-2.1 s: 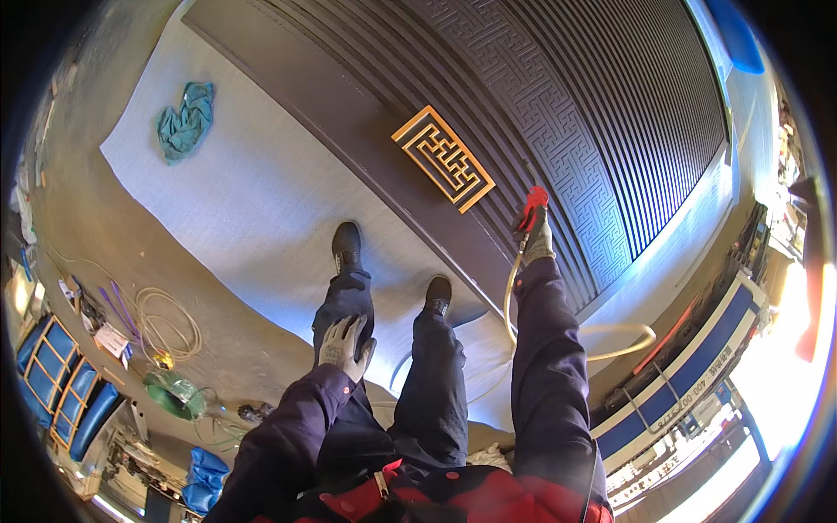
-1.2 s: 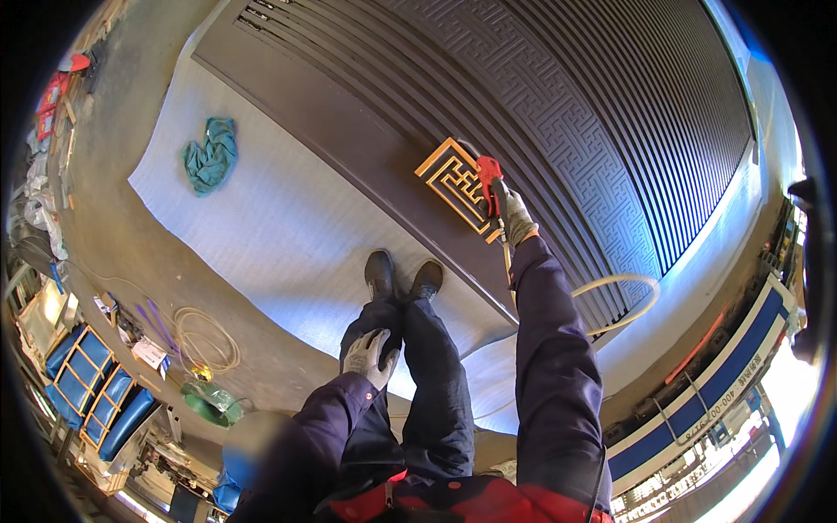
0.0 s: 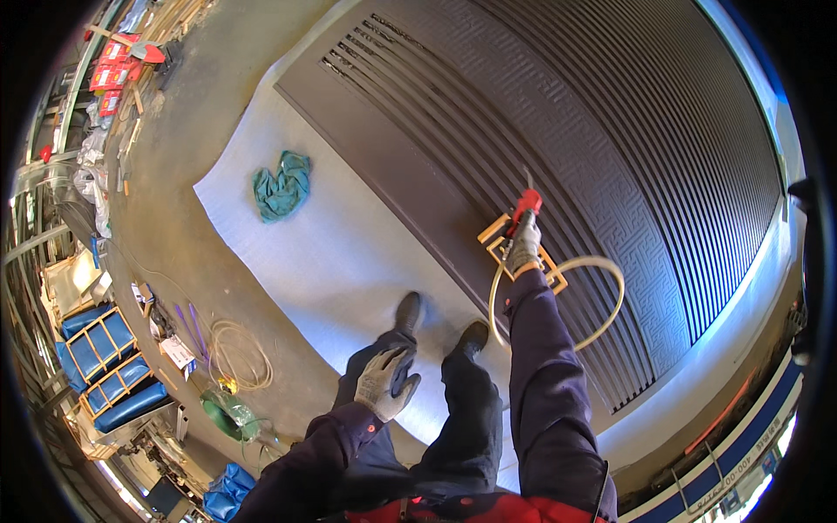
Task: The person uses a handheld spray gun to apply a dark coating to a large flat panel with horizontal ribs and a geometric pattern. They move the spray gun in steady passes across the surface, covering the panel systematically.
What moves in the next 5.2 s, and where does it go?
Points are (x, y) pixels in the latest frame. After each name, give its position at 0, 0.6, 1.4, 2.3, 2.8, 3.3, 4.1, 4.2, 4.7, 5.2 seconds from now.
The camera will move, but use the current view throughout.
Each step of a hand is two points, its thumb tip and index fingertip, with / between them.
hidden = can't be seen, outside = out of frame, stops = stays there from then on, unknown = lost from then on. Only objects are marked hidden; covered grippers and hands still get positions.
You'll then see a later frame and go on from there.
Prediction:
red air spray gun with hose: (526, 207) (480, 140) (420, 65) (449, 141) (416, 83) (442, 95) (415, 107) (407, 94) (443, 110) (418, 133)
left hand: (414, 377)/(408, 352) (423, 354)/(417, 345) (395, 274)/(404, 259) (398, 266)/(414, 252) (390, 263)/(405, 245) (387, 261)/(400, 246) (391, 263)/(406, 249) (389, 254)/(404, 239) (387, 251)/(388, 246) (390, 271)/(397, 264)
right hand: (532, 207)/(513, 217) (483, 144)/(466, 155) (422, 64)/(412, 75) (450, 145)/(436, 151) (421, 89)/(408, 99) (446, 103)/(436, 106) (418, 112)/(406, 126) (411, 99)/(400, 113) (444, 118)/(440, 113) (417, 143)/(404, 151)

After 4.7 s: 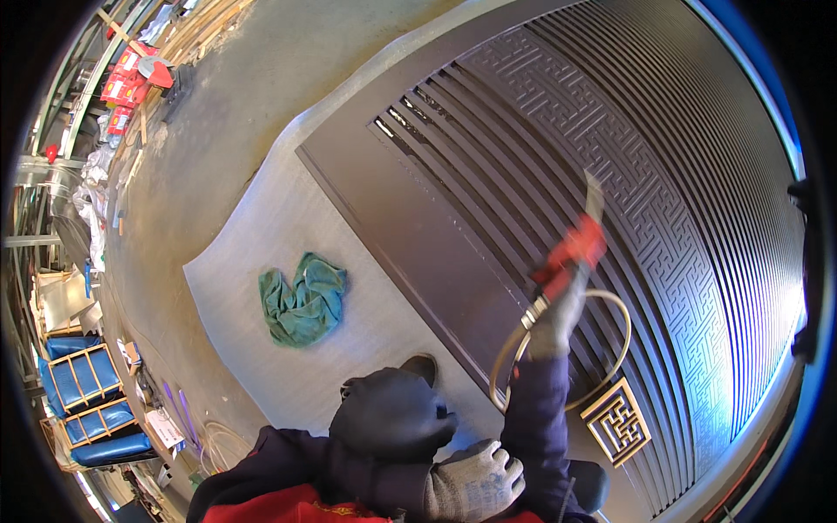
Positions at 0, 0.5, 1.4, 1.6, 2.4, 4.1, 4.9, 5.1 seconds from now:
red air spray gun with hose: (578, 248) (525, 270) (602, 310) (542, 336) (452, 173) (518, 215) (527, 368) (493, 312)
left hand: (507, 490)/(504, 478) (500, 503)/(507, 490) (477, 501)/(478, 490) (477, 505)/(479, 493) (460, 495)/(457, 485) (457, 501)/(457, 490) (463, 513)/(464, 500) (462, 514)/(463, 502)
right hand: (581, 263)/(569, 250) (525, 288)/(500, 294) (603, 324)/(582, 313) (550, 351)/(527, 349) (457, 176)/(433, 191) (530, 244)/(508, 242) (536, 385)/(508, 391) (498, 326)/(469, 331)

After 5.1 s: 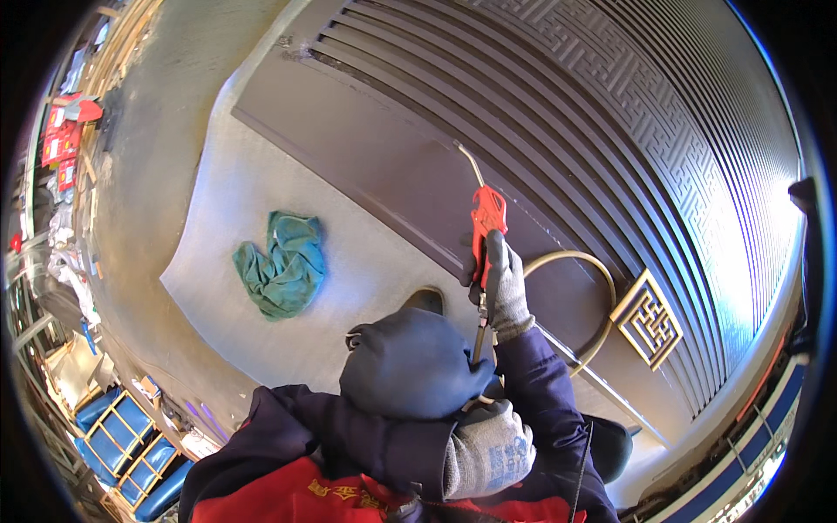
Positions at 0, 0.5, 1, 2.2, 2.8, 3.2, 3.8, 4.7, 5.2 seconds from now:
red air spray gun with hose: (488, 217) (384, 114) (423, 109) (627, 233) (625, 327) (649, 322) (650, 201) (564, 22) (531, 5)
left hand: (510, 462)/(508, 447) (503, 440)/(495, 425) (508, 439)/(495, 426) (514, 467)/(508, 454) (508, 465)/(505, 454) (507, 462)/(505, 451) (510, 172)/(508, 138) (501, 162)/(502, 121) (502, 167)/(501, 127)
right hand: (497, 231)/(466, 245) (387, 122)/(375, 147) (441, 124)/(410, 146) (635, 236)/(606, 250) (641, 347)/(632, 339) (664, 330)/(646, 342) (675, 216)/(658, 221) (572, 25)/(546, 34) (545, 8)/(521, 19)

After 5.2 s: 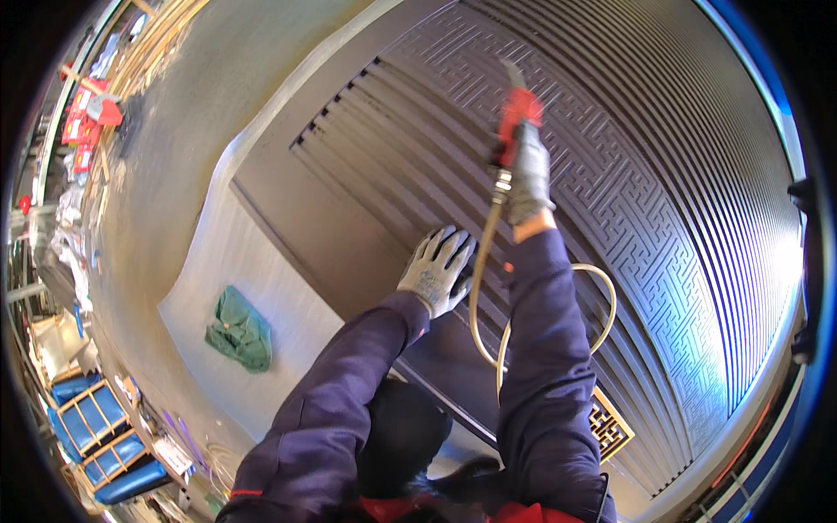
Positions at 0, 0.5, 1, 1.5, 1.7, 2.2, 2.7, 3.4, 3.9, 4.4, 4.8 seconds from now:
red air spray gun with hose: (519, 115) (456, 165) (372, 190) (360, 132) (326, 176) (285, 134) (338, 64) (367, 114) (324, 187) (446, 216) (498, 208)
left hand: (465, 282)/(470, 244) (466, 283)/(464, 258) (457, 306)/(450, 277) (435, 249)/(454, 245) (433, 253)/(453, 250) (484, 283)/(484, 257) (496, 283)/(495, 253) (495, 280)/(499, 262) (469, 269)/(475, 240) (466, 284)/(467, 244) (464, 277)/(471, 239)
right hand: (533, 119)/(506, 131) (454, 179)/(445, 190) (375, 199)/(389, 211) (362, 137)/(364, 162) (329, 184)/(339, 199) (284, 144)/(307, 153) (335, 78)/(361, 85) (371, 125)/(380, 139) (335, 197)/(350, 196) (453, 249)/(462, 241) (511, 225)/(498, 235)

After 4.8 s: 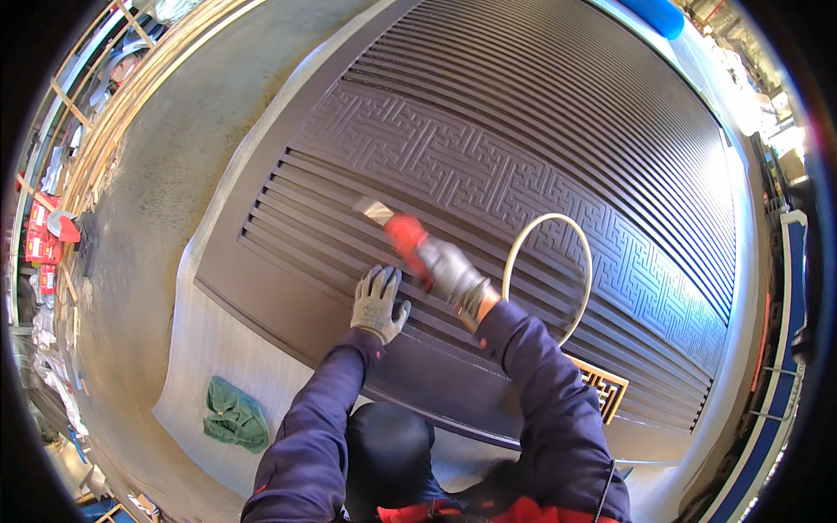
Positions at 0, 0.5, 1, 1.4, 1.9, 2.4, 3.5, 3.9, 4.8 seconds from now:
red air spray gun with hose: (407, 238) (496, 304) (699, 493) outside (691, 427) (548, 213) (442, 127) (382, 114) (450, 110)
left hand: (404, 305)/(398, 271) (385, 330)/(371, 306) outside (105, 256)/(112, 239) (152, 287)/(187, 258) (211, 192)/(239, 193) (209, 244)/(231, 242) (218, 259)/(241, 253) (210, 261)/(223, 258)
right hand: (420, 246)/(415, 259) (515, 313)/(483, 334) (713, 495)/(694, 480) outside (707, 426)/(688, 419) (556, 212)/(532, 229) (446, 121)/(433, 150) (386, 111)/(377, 131) (453, 107)/(442, 131)

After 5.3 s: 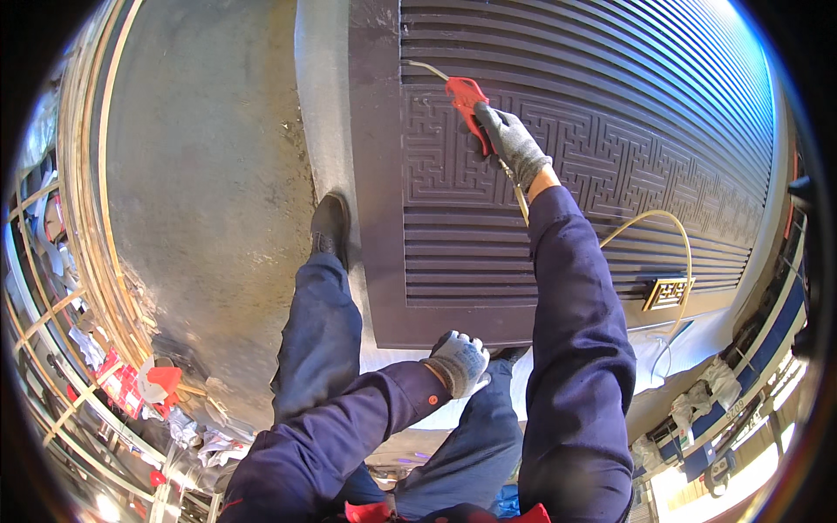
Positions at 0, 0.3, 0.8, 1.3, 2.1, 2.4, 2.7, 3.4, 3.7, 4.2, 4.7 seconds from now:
red air spray gun with hose: (467, 99) (662, 135) (528, 95) (544, 78) (509, 73) (490, 52) (637, 105) (457, 52) (658, 88) (525, 47) (467, 28)
left hand: (484, 378)/(473, 358) (471, 364)/(458, 345) (479, 365)/(468, 346) (480, 362)/(467, 343) (480, 363)/(469, 345) (481, 360)/(469, 341) (482, 359)/(468, 341) stops
right hand: (481, 108)/(472, 125) (667, 134)/(648, 135) (535, 100)/(525, 114) (560, 91)/(540, 100) (516, 78)/(508, 93) (502, 63)/(494, 77) (643, 101)/(621, 114) (455, 56)/(458, 69) (656, 85)/(632, 85) (531, 51)/(526, 66) (491, 38)/(485, 52)

